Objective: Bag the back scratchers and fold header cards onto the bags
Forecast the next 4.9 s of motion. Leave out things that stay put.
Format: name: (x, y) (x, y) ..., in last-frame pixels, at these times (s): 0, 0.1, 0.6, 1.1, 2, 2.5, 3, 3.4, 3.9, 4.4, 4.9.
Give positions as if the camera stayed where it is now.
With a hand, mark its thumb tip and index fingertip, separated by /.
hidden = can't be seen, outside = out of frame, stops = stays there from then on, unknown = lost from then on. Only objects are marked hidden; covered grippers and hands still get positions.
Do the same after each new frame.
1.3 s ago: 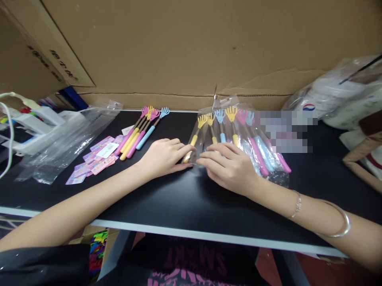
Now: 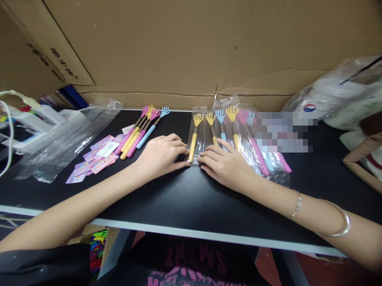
left hand: (190, 163)/(186, 154) (191, 162)/(187, 154) (194, 160)/(190, 154) (193, 158)/(189, 151) (193, 160)/(195, 148) (183, 147)/(184, 137) (120, 119)/(111, 112) unknown
right hand: (202, 162)/(200, 161) (202, 163)/(200, 161) (202, 162)/(195, 154) (203, 162)/(194, 154) (202, 162)/(197, 155) stops

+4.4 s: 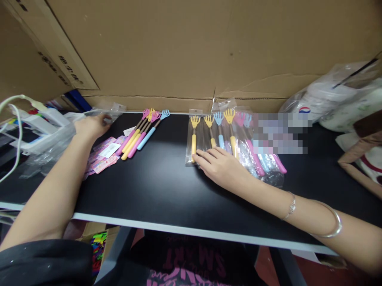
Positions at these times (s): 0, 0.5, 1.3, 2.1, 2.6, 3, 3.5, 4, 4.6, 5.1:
clear plastic bag: (78, 133) (79, 132) (142, 127) (192, 148) (207, 125) (209, 125) (212, 126) (208, 124) (200, 140) (212, 142)
left hand: (115, 125)/(109, 119) (122, 123)/(106, 115) (161, 121)/(163, 119) (183, 147)/(187, 146) (173, 134)/(176, 130) (175, 134)/(176, 131) (175, 138)/(176, 134) (171, 130)/(169, 130) (179, 141)/(182, 141) (186, 159)/(193, 170)
right hand: (202, 162)/(195, 157) (202, 163)/(195, 157) (204, 160)/(195, 153) (212, 149)/(209, 151) (247, 109)/(249, 109) (251, 109)/(254, 110) (251, 114)/(256, 112) (255, 110)/(257, 111) (221, 142)/(211, 139) (219, 141)/(218, 149)

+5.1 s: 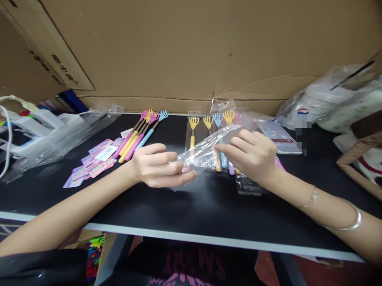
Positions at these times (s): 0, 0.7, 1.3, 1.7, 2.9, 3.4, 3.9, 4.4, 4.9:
clear plastic bag: (212, 145) (231, 165) (212, 136) (209, 141) (209, 140) (208, 147) (211, 148) (212, 146) (211, 143)
left hand: (186, 162)/(193, 173) (186, 163)/(196, 144) (177, 152)/(184, 133) (178, 152)/(182, 137) (176, 149)/(181, 133) (177, 152)/(183, 138) (176, 154)/(183, 140) (178, 158)/(185, 139) (178, 153)/(184, 139)
right hand: (219, 144)/(218, 151) (212, 156)/(209, 152) (234, 123)/(228, 123) (227, 137)/(229, 127) (225, 139)/(224, 130) (222, 144)/(222, 133) (223, 143)/(222, 137) (224, 140)/(230, 140) (226, 137)/(231, 135)

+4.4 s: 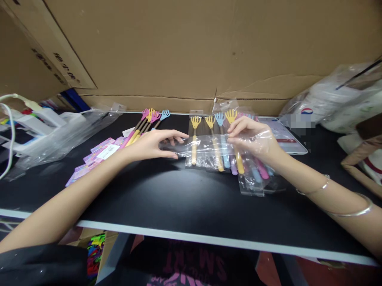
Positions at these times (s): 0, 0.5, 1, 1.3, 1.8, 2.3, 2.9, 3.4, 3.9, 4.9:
clear plastic bag: (215, 145) (214, 142) (214, 136) (224, 127) (220, 146) (218, 150) (213, 149) (208, 147) (205, 142) (185, 147)
blue back scratcher: (155, 128) (155, 128) (155, 128) (152, 132) (155, 131) (180, 133) (211, 143) (250, 124) (248, 130) (237, 141)
left hand: (180, 158)/(187, 139) (180, 153)/(186, 138) (174, 140)/(175, 127) (156, 130)/(152, 126) (155, 134)/(156, 130) (179, 138)/(177, 139) (202, 157)/(204, 158) (202, 152)/(215, 148) (193, 142)/(209, 139) (207, 156)/(195, 137)
right hand: (227, 140)/(233, 140) (229, 136)/(234, 135) (232, 134)/(234, 132) (239, 128)/(241, 126) (226, 142)/(225, 143) (226, 148)/(213, 146) (214, 147)/(212, 145) (246, 112)/(232, 115) (241, 115)/(232, 123) (220, 137)/(219, 138)

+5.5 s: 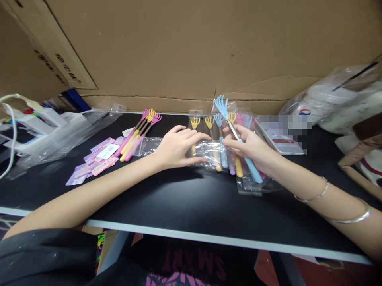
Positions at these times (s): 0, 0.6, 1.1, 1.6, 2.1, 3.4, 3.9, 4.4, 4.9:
clear plastic bag: (182, 149) (182, 147) (182, 144) (176, 139) (176, 139) (177, 144) (179, 145) (179, 143) (178, 137)
blue back scratcher: (238, 140) (240, 136) (259, 116) (260, 127) (258, 131) (239, 145) (235, 148) (232, 147) (223, 142)
left hand: (209, 162)/(207, 140) (205, 154)/(205, 139) (198, 148)/(199, 136) (195, 143)/(195, 132) (195, 143)/(195, 132) (198, 150)/(199, 138) (201, 154)/(201, 141) (199, 152)/(200, 140) (196, 147)/(195, 135)
right hand: (219, 141)/(225, 132) (223, 136)/(226, 128) (247, 111)/(243, 110) (247, 127)/(250, 134) (240, 134)/(245, 136) (225, 144)/(234, 149) (220, 149)/(230, 152) (224, 149)/(225, 148) (228, 144)/(229, 144)

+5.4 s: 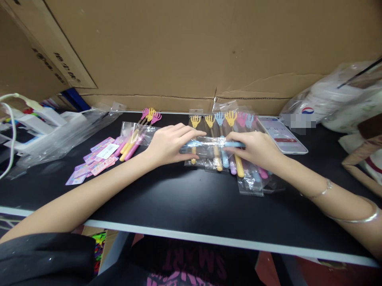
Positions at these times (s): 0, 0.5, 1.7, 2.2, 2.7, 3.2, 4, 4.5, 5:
clear plastic bag: (179, 140) (195, 127) (195, 136) (195, 136) (193, 132) (194, 134) (208, 131) (208, 136) (209, 136)
blue back scratcher: (222, 144) (237, 131) (227, 138) (226, 137) (223, 134) (216, 136) (222, 132) (218, 135) (218, 135)
left hand: (200, 153)/(201, 135) (185, 140)/(185, 118) (190, 145)/(192, 129) (190, 143)/(191, 130) (186, 139)/(187, 127) (191, 143)/(190, 129) (177, 139)/(182, 120) (180, 142)/(186, 126) (177, 142)/(185, 127)
right hand: (226, 145)/(228, 144) (237, 134)/(242, 133) (232, 142)/(242, 140) (232, 142)/(234, 139) (239, 139)/(248, 138) (231, 142)/(237, 138) (238, 138)/(239, 132) (235, 142)/(235, 133) (239, 142)/(236, 135)

